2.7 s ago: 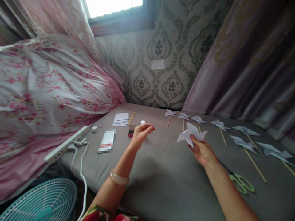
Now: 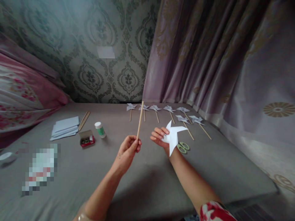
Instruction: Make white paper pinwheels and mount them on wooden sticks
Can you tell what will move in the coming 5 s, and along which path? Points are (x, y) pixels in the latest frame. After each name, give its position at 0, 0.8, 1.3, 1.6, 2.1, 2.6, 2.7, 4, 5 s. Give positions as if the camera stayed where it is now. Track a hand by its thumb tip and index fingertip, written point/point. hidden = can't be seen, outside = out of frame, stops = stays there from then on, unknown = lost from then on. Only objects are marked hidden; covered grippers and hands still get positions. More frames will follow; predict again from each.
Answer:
white paper pinwheel: (173, 135) (168, 124) (166, 122) (164, 121) (159, 121) (158, 121) (158, 121) (152, 120) (158, 123)
wooden stick: (140, 125) (139, 129) (143, 134) (144, 135) (147, 135) (148, 136) (148, 136) (145, 134) (149, 138)
left hand: (139, 140)/(138, 140) (136, 143)/(141, 144) (140, 146)/(145, 151) (141, 147)/(145, 151) (142, 148)/(147, 152) (142, 148)/(147, 153) (143, 148)/(147, 153) (140, 146)/(144, 148) (142, 153)/(145, 154)
right hand: (163, 127)/(164, 136) (160, 115)/(161, 123) (159, 116)/(160, 123) (157, 115)/(158, 121) (153, 115)/(154, 122) (151, 114)/(154, 122) (151, 114)/(154, 122) (152, 116)/(151, 117) (158, 116)/(156, 121)

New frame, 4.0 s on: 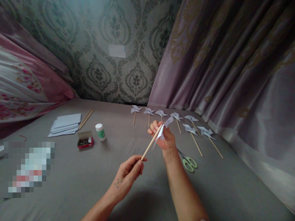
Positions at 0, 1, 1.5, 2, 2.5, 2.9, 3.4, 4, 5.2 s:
white paper pinwheel: (162, 131) (168, 136) (167, 136) (179, 146) (182, 147) (181, 147) (183, 153) (141, 129) (146, 142)
wooden stick: (150, 145) (154, 151) (153, 153) (158, 162) (162, 161) (159, 160) (159, 164) (137, 153) (144, 171)
left hand: (144, 161)/(147, 161) (145, 169)/(148, 170) (145, 171)/(148, 173) (145, 180)/(151, 177) (145, 180)/(150, 181) (143, 179)/(147, 180) (142, 183)/(149, 177) (140, 157)/(141, 160) (136, 143)/(137, 143)
right hand: (162, 127)/(160, 127) (170, 130)/(165, 134) (169, 131)/(163, 137) (173, 139)/(169, 146) (174, 132)/(168, 140) (180, 143)/(172, 148) (178, 144)/(172, 154) (152, 120)/(147, 129) (155, 139)/(150, 137)

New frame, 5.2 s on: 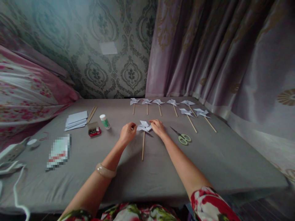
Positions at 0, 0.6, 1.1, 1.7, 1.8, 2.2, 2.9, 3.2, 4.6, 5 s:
white paper pinwheel: (144, 126) (145, 128) (145, 128) (145, 128) (145, 128) (145, 127) (145, 128) (145, 128) (146, 125) (148, 114)
wooden stick: (143, 146) (143, 146) (143, 146) (143, 146) (143, 146) (143, 146) (143, 146) (143, 146) (144, 142) (145, 134)
left hand: (136, 128)/(137, 128) (139, 130)/(140, 128) (140, 130)/(141, 128) (140, 130)/(142, 128) (139, 130)/(141, 128) (141, 131)/(142, 127) (142, 131)/(142, 127) (142, 131)/(143, 127) (145, 143)/(143, 145) (148, 134)/(146, 137)
right hand: (152, 124)/(148, 123) (152, 128)/(148, 126) (149, 128)/(148, 126) (149, 128)/(148, 127) (151, 127)/(149, 124) (145, 133)/(147, 134) (149, 129)/(150, 130) (152, 130)/(150, 128) (152, 126)/(151, 125) (155, 121)/(153, 119)

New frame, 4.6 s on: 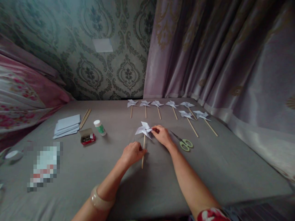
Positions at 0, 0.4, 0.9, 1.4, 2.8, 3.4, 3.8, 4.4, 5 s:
white paper pinwheel: (145, 130) (148, 119) (158, 116) (157, 118) (154, 117) (147, 114) (136, 110) stops
wooden stick: (144, 150) (144, 142) (148, 133) (146, 129) (147, 140) (142, 138) (138, 134) stops
left hand: (145, 151)/(142, 153) (147, 141)/(145, 144) (147, 138)/(147, 138) (143, 136)/(144, 135) (149, 140)/(150, 140) (146, 137)/(146, 137) (141, 133)/(141, 133) stops
right hand: (152, 131)/(150, 130) (155, 126)/(153, 123) (167, 124)/(166, 113) (155, 129)/(151, 125) (171, 126)/(166, 111) (152, 133)/(144, 129) (146, 133)/(143, 132) (151, 133)/(147, 134) (147, 136)/(143, 136)

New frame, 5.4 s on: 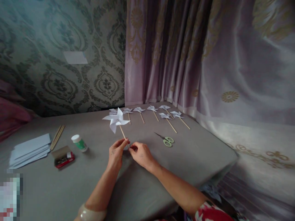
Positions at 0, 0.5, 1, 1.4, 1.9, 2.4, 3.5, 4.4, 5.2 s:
white paper pinwheel: (117, 120) (120, 123) (149, 112) (151, 116) (150, 117) (150, 117) (150, 119) stops
wooden stick: (124, 136) (129, 138) (154, 124) (156, 125) (155, 126) (155, 125) (155, 129) stops
green-handled scissors: (166, 140) (166, 140) (166, 140) (166, 140) (166, 140) (166, 140) (152, 149) (148, 147) (152, 147)
left hand: (129, 139)/(128, 140) (133, 141)/(132, 142) (135, 143)/(132, 142) (135, 143)/(132, 143) (135, 144)/(132, 143) (135, 143)/(132, 143) (133, 150)/(136, 148) (57, 147)/(58, 148) (24, 153)/(27, 152)
right hand: (129, 149)/(128, 149) (134, 150)/(132, 151) (157, 131)/(157, 131) (159, 131)/(159, 132) (158, 131)/(158, 132) (158, 130)/(158, 131) (149, 146)/(151, 147) (146, 146)/(146, 148) (147, 147)/(146, 147)

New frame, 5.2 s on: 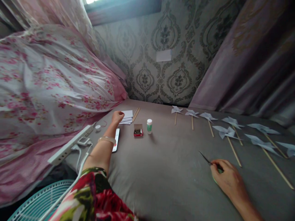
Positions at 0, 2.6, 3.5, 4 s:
white paper sheet: (126, 114) (127, 113) (128, 100) (172, 120)
left hand: (124, 115)/(124, 115) (124, 114)/(123, 114) (133, 105)/(133, 101) (176, 130)/(173, 127)
right hand: (214, 165)/(212, 164) (213, 163)/(210, 163) (221, 166)/(217, 165) (216, 155)/(210, 151)

